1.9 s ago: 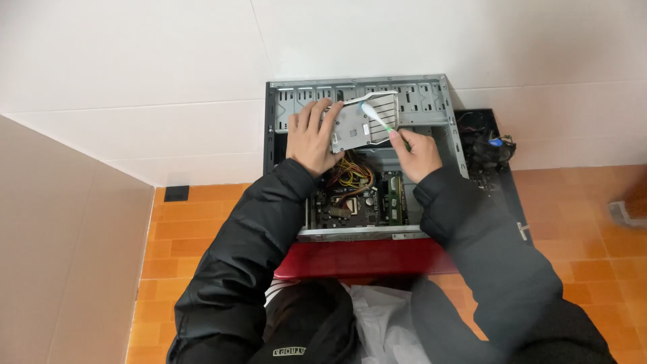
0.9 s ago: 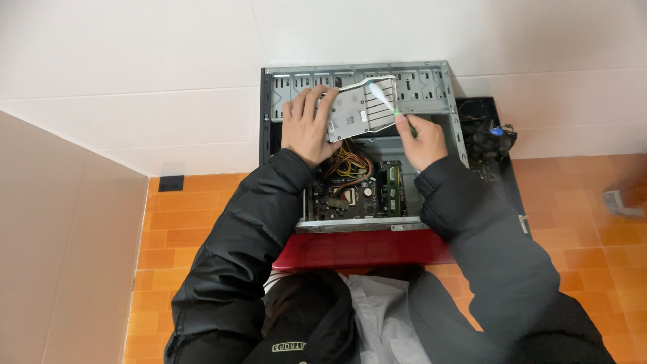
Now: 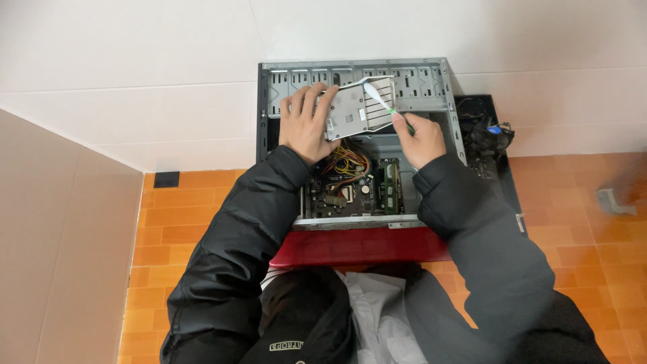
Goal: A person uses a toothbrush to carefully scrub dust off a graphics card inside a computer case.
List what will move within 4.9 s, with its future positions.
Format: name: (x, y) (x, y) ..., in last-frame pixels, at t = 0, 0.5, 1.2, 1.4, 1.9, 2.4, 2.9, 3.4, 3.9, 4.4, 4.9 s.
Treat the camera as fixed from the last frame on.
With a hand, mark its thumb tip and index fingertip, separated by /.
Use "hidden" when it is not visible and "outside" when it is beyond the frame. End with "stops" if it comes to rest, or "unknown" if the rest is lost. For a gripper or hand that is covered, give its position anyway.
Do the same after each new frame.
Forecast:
green and white toothbrush: (391, 110) (385, 117) (386, 115) (386, 115) (390, 112) (384, 116) (383, 117) (389, 112) (389, 113) (381, 119) (383, 115)
right hand: (399, 112)/(405, 140) (390, 120)/(401, 144) (391, 116)/(400, 142) (392, 117)/(401, 143) (396, 115)/(404, 141) (388, 120)/(399, 142) (388, 121)/(398, 144) (394, 115)/(401, 139) (396, 113)/(402, 139) (386, 121)/(393, 142) (390, 119)/(398, 142)

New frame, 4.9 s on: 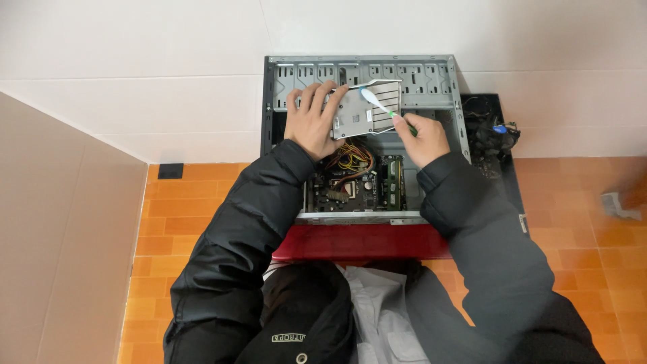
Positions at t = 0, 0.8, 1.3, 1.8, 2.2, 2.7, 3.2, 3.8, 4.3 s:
green and white toothbrush: (391, 113) (387, 119) (389, 117) (391, 114) (386, 117) (394, 113) (396, 110) (395, 111) (420, 93)
right hand: (398, 117)/(405, 140) (393, 117)/(404, 144) (393, 118)/(405, 141) (396, 116)/(404, 140) (390, 116)/(403, 142) (398, 114)/(408, 141) (403, 111)/(406, 137) (401, 114)/(409, 139) (393, 122)/(414, 122)

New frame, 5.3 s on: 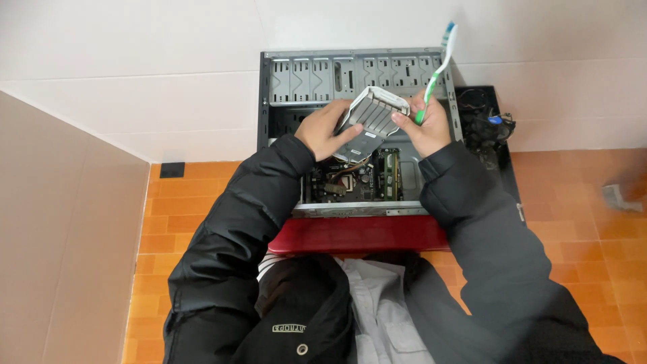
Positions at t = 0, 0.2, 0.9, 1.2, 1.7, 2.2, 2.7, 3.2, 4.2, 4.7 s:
white dual-fan graphics card: (369, 124) (368, 130) (368, 135) (358, 127) (354, 129) stops
green and white toothbrush: (435, 77) (429, 80) (424, 90) (402, 106) (384, 117) stops
left hand: (360, 126)/(355, 105) (377, 119)/(364, 112) (373, 125)/(362, 110) (364, 114)/(349, 108) (359, 115)/(342, 112) stops
right hand: (396, 116)/(422, 111) (391, 119)/(417, 113) (390, 123)/(411, 115) (395, 118)/(402, 132) (390, 121)/(400, 145) (382, 128)/(398, 147) (386, 119)/(399, 144) stops

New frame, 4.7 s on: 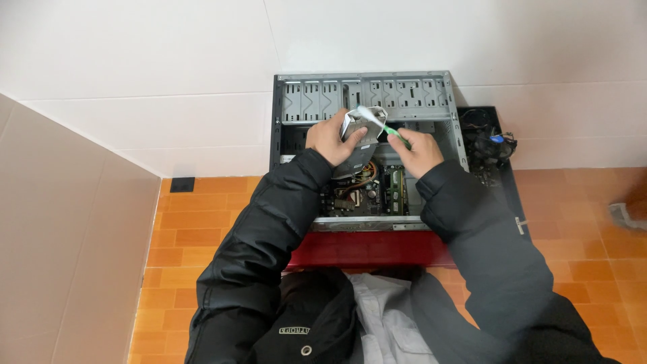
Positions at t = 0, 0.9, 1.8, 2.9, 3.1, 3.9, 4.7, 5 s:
green and white toothbrush: (388, 129) (390, 130) (390, 129) (391, 128) (388, 130) (388, 131) (395, 126) (404, 120)
right hand: (391, 132)/(405, 155) (391, 135)/(408, 155) (391, 134)/(409, 154) (393, 134)/(409, 153) (390, 134)/(407, 154) (391, 133)/(405, 156) (398, 128)/(411, 151) (405, 125)/(408, 145)

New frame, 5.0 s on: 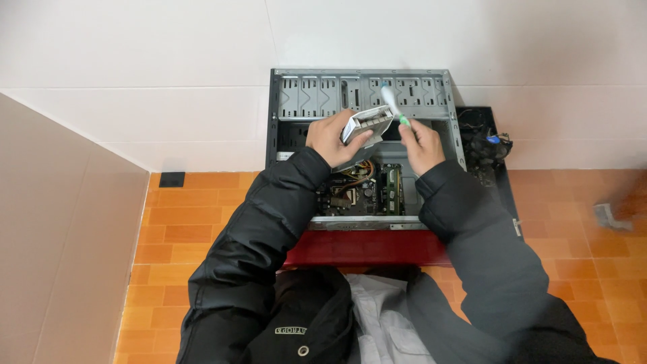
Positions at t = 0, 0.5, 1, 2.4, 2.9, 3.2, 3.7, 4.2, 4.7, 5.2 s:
white dual-fan graphics card: (360, 136) (377, 149) (365, 144) (359, 106) stops
green and white toothbrush: (402, 118) (408, 115) (412, 108) (397, 121) (400, 118) (400, 116) (392, 122) (399, 118) (396, 120) (391, 123)
left hand: (370, 130)/(360, 120) (384, 161)/(396, 147) (391, 166)/(413, 160) (349, 131)/(345, 79) stops
right hand: (404, 123)/(406, 144) (415, 113)/(407, 134) (402, 143)/(401, 132) (398, 129)/(398, 145) (405, 123)/(402, 143) (406, 124)/(406, 145) (398, 126)/(407, 150) (403, 122)/(410, 146) (399, 126)/(405, 149) (397, 124)/(402, 148)

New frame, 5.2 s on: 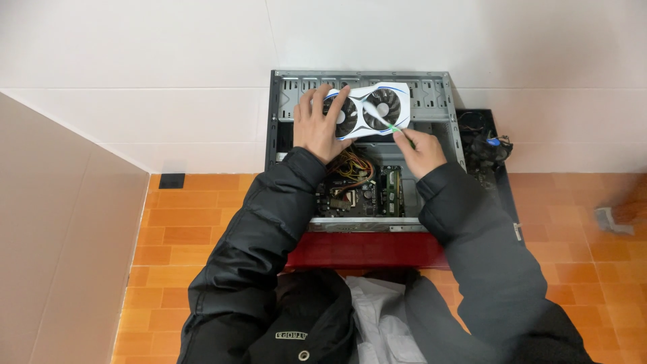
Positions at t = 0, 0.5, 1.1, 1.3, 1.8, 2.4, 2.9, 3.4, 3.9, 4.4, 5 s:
green and white toothbrush: (391, 127) (401, 120) (400, 120) (401, 119) (399, 121) (397, 123) (400, 120) (391, 129) (398, 124) (395, 125) (392, 129)

